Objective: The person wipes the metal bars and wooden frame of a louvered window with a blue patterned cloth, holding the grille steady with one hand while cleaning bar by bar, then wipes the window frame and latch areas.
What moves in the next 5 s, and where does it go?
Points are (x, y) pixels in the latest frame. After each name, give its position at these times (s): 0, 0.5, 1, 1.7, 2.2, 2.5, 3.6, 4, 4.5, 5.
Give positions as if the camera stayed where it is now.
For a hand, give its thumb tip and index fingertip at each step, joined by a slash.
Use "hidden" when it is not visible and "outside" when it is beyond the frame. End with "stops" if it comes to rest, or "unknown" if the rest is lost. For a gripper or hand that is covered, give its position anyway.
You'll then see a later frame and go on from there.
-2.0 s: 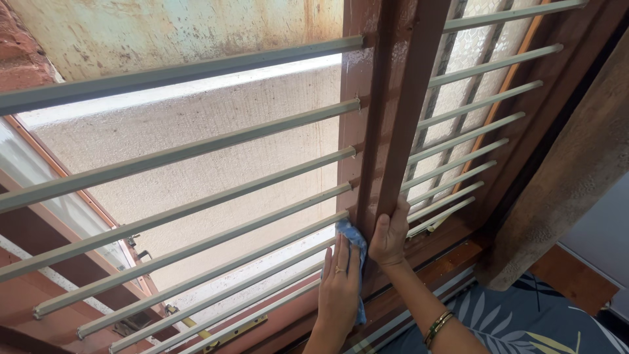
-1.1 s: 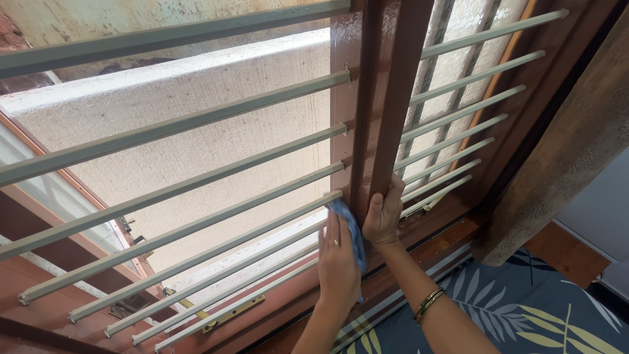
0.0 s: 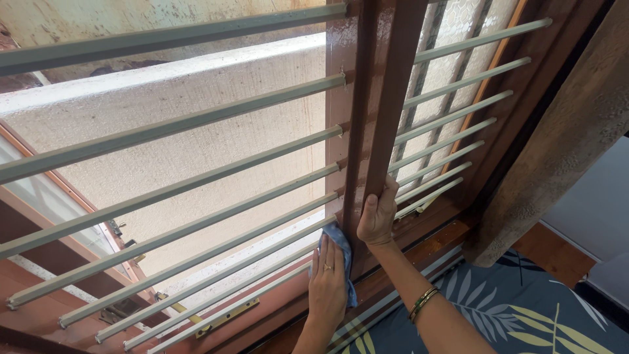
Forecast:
blue patterned cloth: (344, 256) (332, 252) (326, 251) (343, 274) (342, 273) (342, 279) (343, 279) (338, 284) (336, 289) (342, 290)
left hand: (339, 267)/(337, 238) (318, 234)/(313, 210) (313, 246)/(313, 219) (337, 264)/(332, 240) (337, 287)/(338, 257) (331, 266)/(322, 246) (337, 272)/(326, 248) (336, 297)/(332, 268) (328, 267)/(321, 256) (335, 280)/(319, 263)
right hand: (372, 195)/(379, 168) (355, 187)/(365, 162) (322, 229)/(340, 182) (343, 260)/(352, 197) (340, 259)/(352, 195) (339, 259)/(350, 197) (336, 255)/(345, 197) (332, 255)/(343, 195) (331, 256)/(342, 197) (328, 255)/(337, 197)

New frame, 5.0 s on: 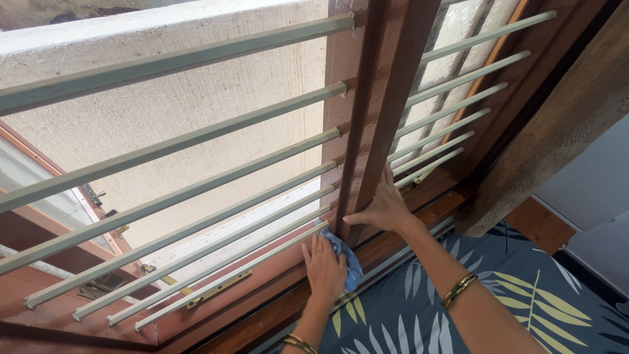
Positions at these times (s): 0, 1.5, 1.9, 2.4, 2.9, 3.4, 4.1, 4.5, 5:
blue patterned cloth: (349, 263) (342, 274) (339, 290) (355, 261) (351, 261) (344, 263) (343, 273) (344, 299) (351, 215)
left hand: (342, 252)/(324, 234) (336, 269)/(320, 233) (331, 280)/(333, 254) (342, 252)/(321, 232) (341, 257)/(324, 221) (332, 257)/(319, 226) (332, 272)/(330, 241) (336, 284)/(346, 263) (354, 205)/(346, 187)
right hand: (339, 226)/(349, 161) (329, 226)/(342, 160) (330, 228)/(342, 159) (335, 226)/(348, 158) (334, 224)/(350, 157) (336, 224)/(352, 157) (329, 224)/(346, 151) (339, 225)/(363, 158) (341, 243)/(357, 196)

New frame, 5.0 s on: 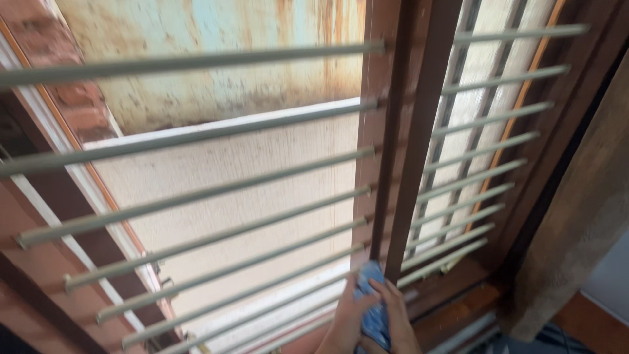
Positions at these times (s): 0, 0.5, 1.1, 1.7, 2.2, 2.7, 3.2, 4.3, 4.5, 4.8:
blue patterned cloth: (371, 303) (480, 52) outside outside outside outside outside outside outside outside
left hand: (374, 293)/(368, 274) (375, 106)/(354, 109) outside outside outside outside outside outside outside outside
right hand: (362, 332)/(377, 284) (474, 63)/(523, 4) unknown

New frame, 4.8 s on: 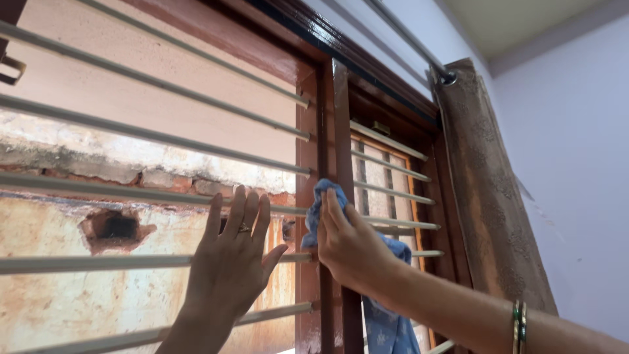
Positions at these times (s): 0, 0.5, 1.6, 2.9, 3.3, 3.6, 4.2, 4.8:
blue patterned cloth: (383, 295) (385, 276) (384, 336) outside outside outside outside outside
left hand: (286, 246)/(264, 191) (289, 262)/(263, 194) (299, 315)/(268, 249) outside/(273, 315) outside/(279, 310) outside/(287, 304) outside outside
right hand: (326, 246)/(323, 212) (324, 195)/(326, 162) (321, 320)/(325, 271) (321, 333)/(332, 295) outside/(338, 351) outside/(343, 353) outside outside

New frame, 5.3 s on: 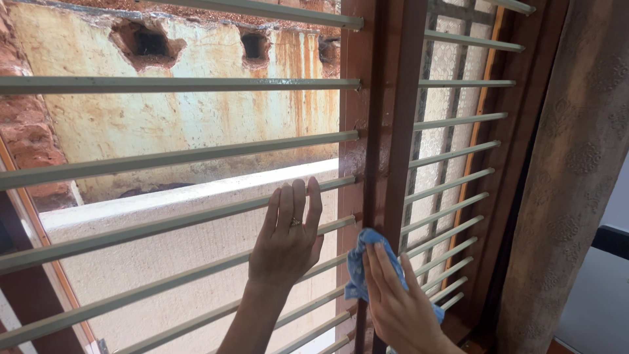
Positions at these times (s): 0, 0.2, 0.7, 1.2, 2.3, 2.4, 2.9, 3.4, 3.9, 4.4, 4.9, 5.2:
blue patterned cloth: (378, 265) (385, 256) (379, 319) (387, 298) outside outside outside outside outside outside outside outside
left hand: (318, 224)/(310, 179) (316, 235)/(312, 188) (318, 275)/(318, 243) (298, 274)/(313, 243) (310, 338)/(299, 307) (310, 338)/(299, 307) (308, 338)/(298, 307) outside/(310, 337) outside/(304, 341) outside/(303, 341) outside outside
right hand: (368, 298)/(368, 253) (373, 257)/(374, 212) (369, 340)/(368, 298) (363, 299)/(369, 257) outside/(361, 331) outside/(362, 315) outside outside/(363, 322) outside outside outside outside

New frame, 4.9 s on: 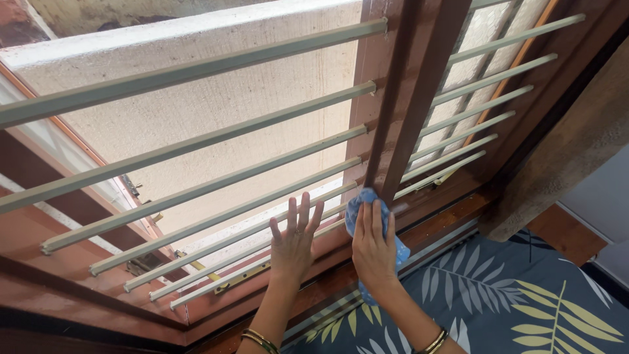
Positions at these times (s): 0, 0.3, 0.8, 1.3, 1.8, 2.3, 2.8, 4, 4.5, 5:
blue patterned cloth: (376, 236) (372, 264) (346, 282) (349, 290) (335, 284) (342, 289) (360, 303) outside hidden hidden
left hand: (307, 231)/(321, 200) (309, 230)/(319, 201) (308, 232)/(319, 200) (311, 232)/(319, 201) (310, 230)/(314, 201) (307, 237)/(311, 203) (310, 257)/(315, 208) outside unknown
right hand: (363, 235)/(365, 208) (359, 273)/(355, 246) (359, 286)/(346, 257) (362, 292)/(348, 265) (351, 290)/(339, 266) (352, 288)/(347, 263) (360, 279)/(351, 257) outside unknown

